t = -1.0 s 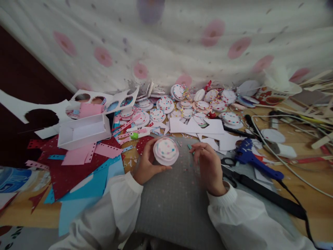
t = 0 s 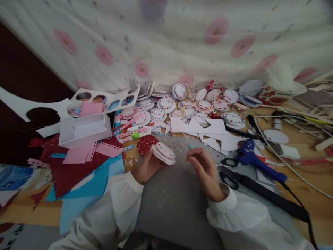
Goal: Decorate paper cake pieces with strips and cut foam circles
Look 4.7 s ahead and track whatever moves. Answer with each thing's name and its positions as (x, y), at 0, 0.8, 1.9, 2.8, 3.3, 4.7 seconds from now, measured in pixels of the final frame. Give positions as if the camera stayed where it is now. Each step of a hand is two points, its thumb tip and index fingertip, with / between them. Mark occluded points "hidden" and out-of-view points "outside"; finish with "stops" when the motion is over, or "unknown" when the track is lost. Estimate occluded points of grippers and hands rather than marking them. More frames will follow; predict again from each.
round dotted paper cake: (163, 153) (167, 161) (169, 161) (175, 165) (175, 165) (174, 157)
left hand: (151, 148)/(167, 148) (172, 168)/(167, 155) (173, 171)/(166, 150) (170, 170)/(170, 157) (171, 170)/(173, 158) (175, 175)/(168, 148)
right hand: (190, 158)/(187, 156) (178, 162)/(168, 157) (176, 169)/(169, 156) (178, 170)/(173, 160) (180, 169)/(173, 162) (192, 161)/(184, 153)

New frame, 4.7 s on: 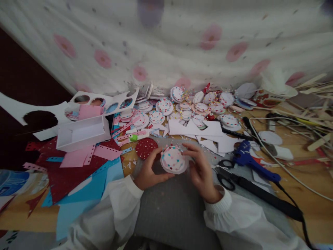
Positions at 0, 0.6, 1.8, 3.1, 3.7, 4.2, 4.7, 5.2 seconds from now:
round dotted paper cake: (173, 159) (171, 157) hidden (177, 150) (178, 161) (181, 154) (181, 153) (179, 159)
left hand: (173, 177)/(166, 150) (168, 167)/(167, 148) (189, 156)/(189, 140) (181, 159)/(174, 137) (177, 177)/(168, 140) (150, 147)/(155, 141) (147, 143)/(155, 143) (176, 169)/(171, 146)
right hand: (190, 163)/(182, 156) (193, 151)/(190, 153) (199, 148)/(198, 149) (192, 152)/(191, 142) (188, 160)/(173, 151) (192, 153)/(178, 145) (191, 152)/(179, 151) (186, 162)/(176, 151)

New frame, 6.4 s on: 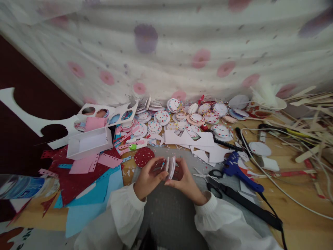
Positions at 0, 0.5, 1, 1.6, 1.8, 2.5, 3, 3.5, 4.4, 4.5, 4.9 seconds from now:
round dotted paper cake: (170, 168) (169, 168) (171, 170) (169, 171) (166, 166) (167, 176) (163, 177) (160, 177) (154, 178) (153, 178) (176, 151)
left hand: (167, 172)/(164, 159) (158, 170)/(162, 165) (150, 171)/(154, 169) (158, 171)/(163, 165) (148, 162)/(150, 158) (158, 178)/(162, 168) (158, 179)/(160, 173) (159, 179)/(160, 175) unknown
right hand: (165, 185)/(171, 163) (165, 182)/(172, 161) (180, 164)/(166, 162) (177, 163)/(163, 168) (176, 167)/(167, 163) (168, 181)/(166, 171) (168, 183)/(163, 173) (170, 176)/(170, 176) (167, 175)/(166, 179) (164, 181)/(160, 174) (183, 154)/(182, 150)

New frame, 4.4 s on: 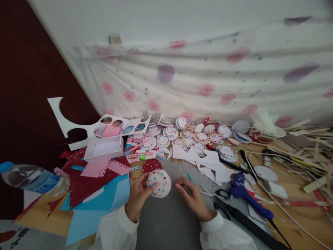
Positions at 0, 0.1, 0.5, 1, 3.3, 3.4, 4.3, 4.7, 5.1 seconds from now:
round dotted paper cake: (164, 186) (163, 186) (185, 162) hidden hidden hidden hidden hidden hidden
white foam sheet with round holes: (136, 126) (136, 126) (136, 126) (136, 126) (136, 126) (135, 125) (135, 115) (164, 200) (172, 228)
right hand: (176, 184)/(175, 189) (174, 189)/(170, 183) (193, 165)/(191, 162) (179, 121)/(181, 124) (184, 221)/(184, 228) unknown

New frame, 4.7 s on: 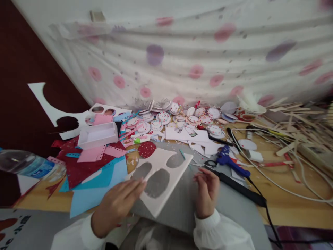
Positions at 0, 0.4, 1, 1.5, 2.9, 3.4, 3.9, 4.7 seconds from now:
white foam sheet with round holes: (159, 175) (166, 195) (171, 185) (172, 179) stops
long black tool: (237, 186) (237, 186) (230, 181) (233, 189) (239, 197) (226, 187) (234, 176) (229, 170)
blue hot glue gun: (229, 160) (229, 160) (229, 160) (229, 160) (281, 178) (267, 172) stops
left hand: (133, 194)/(147, 186) (170, 216)/(172, 190) (180, 192)/(177, 167) (176, 176)/(176, 162) (175, 176)/(176, 162) (175, 140)/(178, 134) (160, 159)/(165, 159) (132, 160)/(137, 157)
right hand: (201, 176)/(203, 172) (199, 205)/(192, 196) (224, 183)/(226, 175) (233, 194)/(230, 182) (288, 194)/(290, 193) (223, 187)/(222, 176) (230, 176)/(229, 169) (226, 173)/(227, 163)

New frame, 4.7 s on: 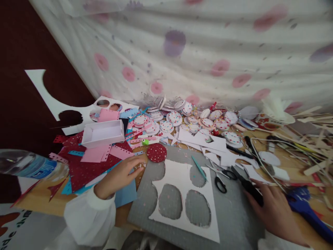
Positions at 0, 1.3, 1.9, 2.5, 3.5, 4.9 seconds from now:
white foam sheet with round holes: (183, 191) (183, 191) (183, 191) (183, 191) (186, 184) (203, 199)
long black tool: (249, 186) (241, 178) stops
black-handled scissors: (220, 176) (229, 177) stops
shallow white box: (104, 133) (114, 172) (113, 163) (102, 137) (106, 130) (106, 130)
black marker pen: (240, 152) (233, 148) (239, 144) (202, 160) (215, 169) (307, 212)
long white foam scrap: (202, 140) (202, 140) (198, 132) (204, 147) stops
left hand: (142, 168)/(147, 163) (119, 198)/(123, 193) (123, 178)/(128, 178) (114, 146)/(116, 144) (181, 235)/(188, 196) (167, 214)/(156, 219)
right hand: (247, 191)/(248, 179) (232, 150)/(231, 147) (239, 148)/(240, 144) (210, 164)/(203, 161) (218, 173)/(213, 170) (289, 200)/(251, 191)

